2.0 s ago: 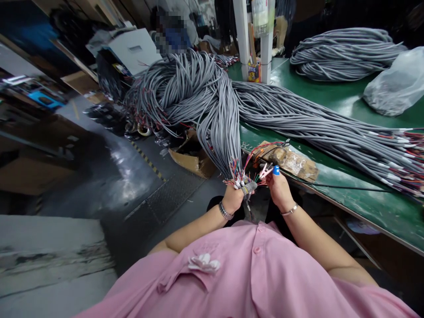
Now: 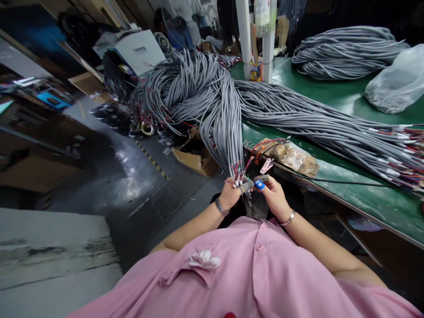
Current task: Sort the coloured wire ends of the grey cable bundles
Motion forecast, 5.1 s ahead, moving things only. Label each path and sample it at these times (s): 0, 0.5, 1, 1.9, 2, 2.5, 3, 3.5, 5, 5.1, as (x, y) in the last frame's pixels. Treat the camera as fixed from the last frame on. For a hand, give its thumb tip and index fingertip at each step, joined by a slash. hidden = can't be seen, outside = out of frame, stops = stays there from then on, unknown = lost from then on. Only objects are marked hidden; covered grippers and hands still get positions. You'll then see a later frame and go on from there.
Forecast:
right hand: (257, 183)/(256, 181) (254, 181)/(252, 180) (270, 174)/(263, 177) (275, 159)/(266, 164) (279, 160)/(265, 166) (273, 162)/(265, 166) (272, 161)/(265, 164) (272, 162)/(265, 165) stops

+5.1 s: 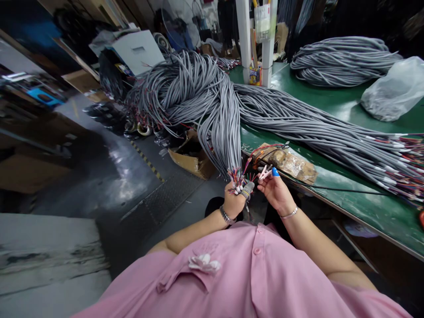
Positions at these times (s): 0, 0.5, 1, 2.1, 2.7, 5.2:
grey cable bundle with coloured wire ends: (224, 138) (224, 139) (225, 139) (213, 143) (201, 145) (223, 143)
left hand: (253, 184)/(251, 189) (256, 184)/(253, 184) (256, 187)/(255, 187) (241, 191)/(242, 185) (238, 197)/(240, 185) (252, 202)/(247, 198)
right hand: (272, 170)/(265, 174) (269, 167)/(265, 170) (270, 167)/(265, 170) (273, 190)/(267, 191) (267, 204)/(263, 202) (254, 191)/(255, 191)

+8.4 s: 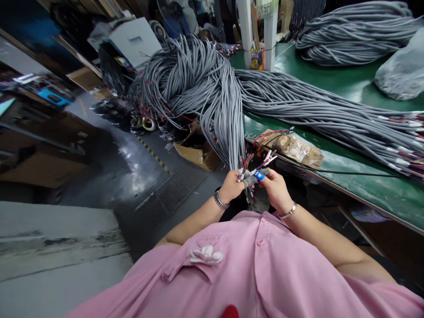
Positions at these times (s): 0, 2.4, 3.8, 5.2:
left hand: (258, 180)/(254, 185) (252, 175)/(250, 180) (264, 172)/(261, 180) (262, 171)/(261, 176)
right hand: (257, 174)/(258, 176) (279, 199)/(283, 202) (281, 150)/(268, 157) (274, 151)/(269, 154)

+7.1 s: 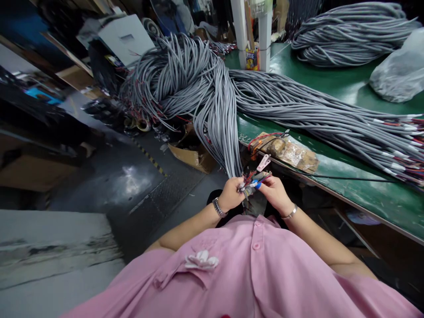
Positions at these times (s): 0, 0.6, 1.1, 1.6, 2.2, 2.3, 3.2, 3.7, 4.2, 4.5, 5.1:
left hand: (254, 191)/(247, 192) (252, 184)/(250, 188) (245, 182)/(243, 187) (251, 185)/(248, 189) (248, 180)/(248, 184) (248, 180)/(247, 184) (250, 180)/(248, 185) (250, 178)/(251, 183) (257, 176)/(256, 182) (259, 178)/(255, 184) (255, 177)/(255, 182)
right hand: (253, 184)/(253, 184) (254, 182)/(254, 182) (251, 181)/(250, 182) (247, 177)/(248, 179) (249, 176)/(250, 177) (250, 176)/(250, 178) (250, 175)/(250, 177) (274, 162)/(261, 169) (273, 155)/(261, 161) stops

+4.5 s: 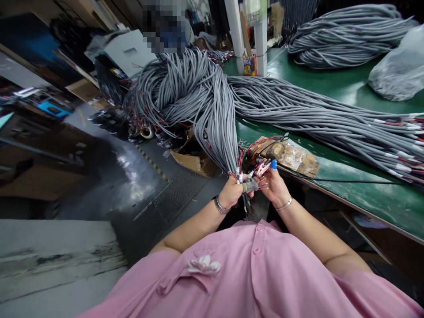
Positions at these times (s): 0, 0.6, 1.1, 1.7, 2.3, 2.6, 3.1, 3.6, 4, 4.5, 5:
left hand: (258, 184)/(255, 190) (254, 183)/(255, 188) (255, 182)/(255, 190) (253, 182)/(255, 189) (254, 183)/(254, 190) (255, 189)/(252, 196) (254, 195)/(251, 199) (254, 195)/(251, 199) (247, 187)/(248, 192) (246, 184)/(247, 188) (255, 183)/(253, 187)
right hand: (275, 160)/(261, 166) (273, 162)/(261, 167) (274, 160)/(262, 165) (271, 161)/(259, 166) (274, 162)/(260, 167) (260, 181)/(256, 183) (254, 193)/(253, 185) (252, 188)/(252, 189) (248, 183)/(249, 185) (262, 180)/(257, 181) (272, 162)/(261, 167)

